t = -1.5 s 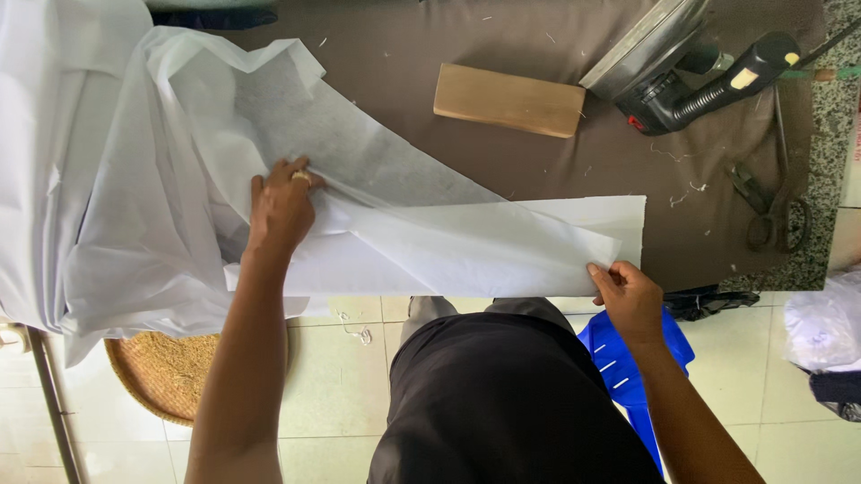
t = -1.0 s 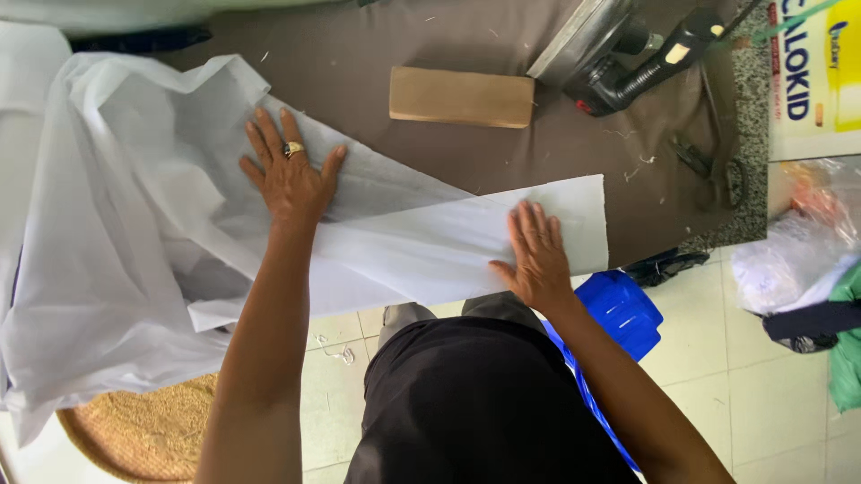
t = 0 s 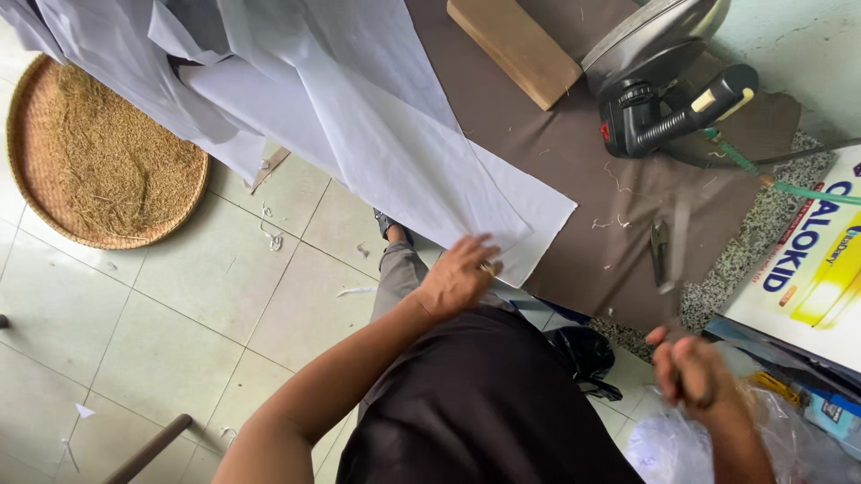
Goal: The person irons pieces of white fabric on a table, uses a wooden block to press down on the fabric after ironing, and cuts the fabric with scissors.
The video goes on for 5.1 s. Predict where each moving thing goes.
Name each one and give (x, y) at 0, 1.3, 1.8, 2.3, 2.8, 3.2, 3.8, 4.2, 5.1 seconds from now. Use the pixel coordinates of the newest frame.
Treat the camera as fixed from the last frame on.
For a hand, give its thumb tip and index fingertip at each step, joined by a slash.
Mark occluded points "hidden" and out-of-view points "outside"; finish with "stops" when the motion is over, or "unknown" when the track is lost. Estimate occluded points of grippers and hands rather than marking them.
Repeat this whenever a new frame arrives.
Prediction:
large metal tailor scissors: (675, 323) (549, 307) (546, 305) (547, 303) (535, 282) (525, 264) (512, 240) (508, 234) (455, 116)
sheer white fabric piece: (377, 108) (383, 123) (387, 128) (384, 128) (380, 123) (376, 122) (373, 116) (369, 113) (368, 100)
left hand: (500, 270)/(498, 265) (500, 251)/(477, 196) (500, 250)/(477, 196) (500, 250)/(477, 196) (499, 249)/(477, 196) (500, 254)/(479, 195) (498, 253)/(477, 194) (494, 249)/(476, 196) (444, 121)/(436, 114)
right hand: (678, 331)/(651, 341) (554, 349)/(557, 340) (550, 347)/(557, 342) (555, 347)/(561, 347) (544, 324)/(552, 332) (531, 310)/(545, 315) (515, 285)/(535, 290) (512, 277)/(521, 292) (472, 141)/(484, 172)

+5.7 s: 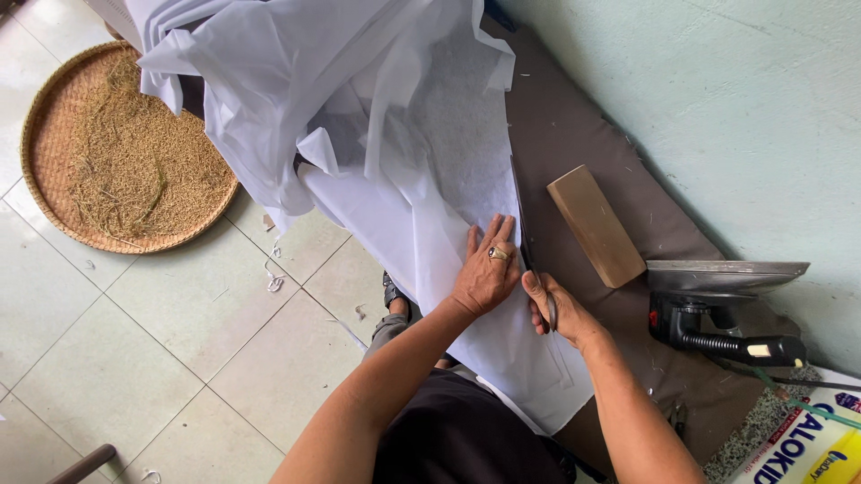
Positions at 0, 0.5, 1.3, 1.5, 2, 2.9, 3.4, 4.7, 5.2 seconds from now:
large metal tailor scissors: (527, 250) (526, 234) (509, 177) (505, 165) (574, 320) (736, 469) (702, 444) stops
left hand: (513, 262)/(511, 255) (515, 262)/(511, 256) (515, 265)/(510, 258) (515, 265)/(510, 259) (523, 268)/(523, 240) (500, 246)/(506, 235) (477, 148)/(486, 145) (457, 66)/(462, 35) (355, 176)/(367, 124)
right hand: (524, 269)/(525, 297) (526, 255)/(527, 287) (510, 200)/(513, 231) (506, 184)/(510, 216) (550, 377)/(569, 380) (675, 463)/(714, 468) (562, 394)/(573, 395) (575, 336)/(597, 331) (607, 356)/(613, 358)

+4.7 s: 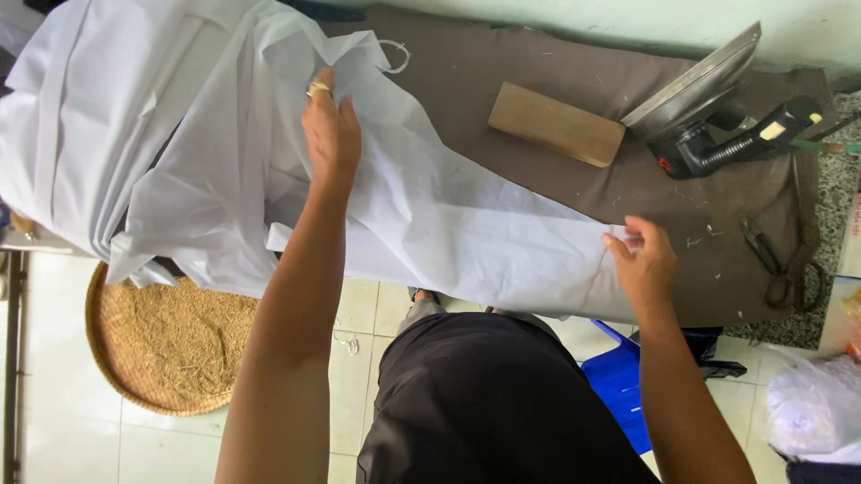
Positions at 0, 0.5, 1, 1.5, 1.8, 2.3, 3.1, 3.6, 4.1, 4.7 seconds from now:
sheer white fabric piece: (417, 208) (422, 210) (412, 227) (432, 244) (427, 251) (441, 260) (444, 252) (446, 253) (444, 254) (451, 259)
left hand: (343, 100)/(328, 72) (334, 245)/(314, 197) (325, 311)/(316, 299) (276, 169)/(251, 190) (276, 209)/(264, 218) (314, 224)/(303, 193) (339, 215)/(302, 190) (348, 218)/(307, 187) (346, 222)/(307, 192) (345, 221)/(312, 192)
right hand: (609, 239)/(626, 221) (647, 239)/(655, 236) (653, 252)/(660, 251) (673, 256)/(678, 265) (635, 254)/(640, 249) (647, 253)/(656, 252) (633, 297)/(675, 282) (642, 274)/(655, 284) (647, 271)/(661, 281) (554, 267)/(582, 228)

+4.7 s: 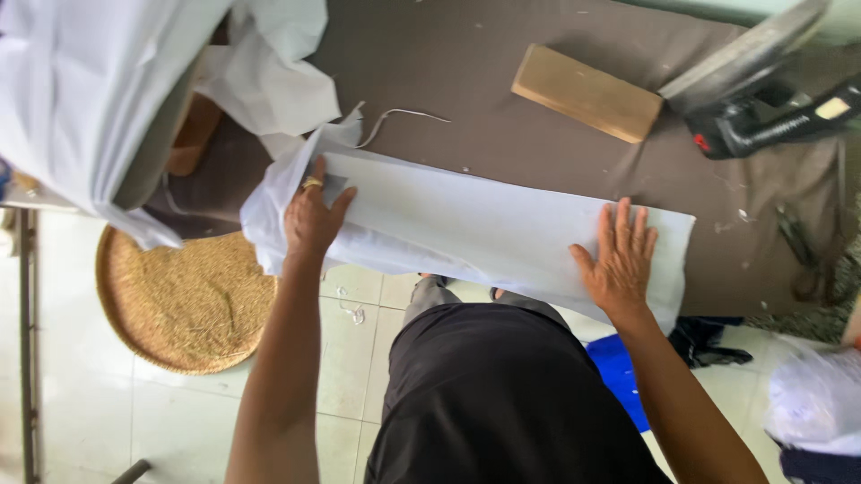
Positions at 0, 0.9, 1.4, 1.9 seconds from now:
left hand: (355, 191)/(322, 159) (332, 196)/(336, 173) (375, 209)/(352, 186) (373, 207)/(342, 181)
right hand: (572, 248)/(605, 209) (561, 249)/(599, 205) (579, 256)/(628, 215) (590, 259)/(639, 219)

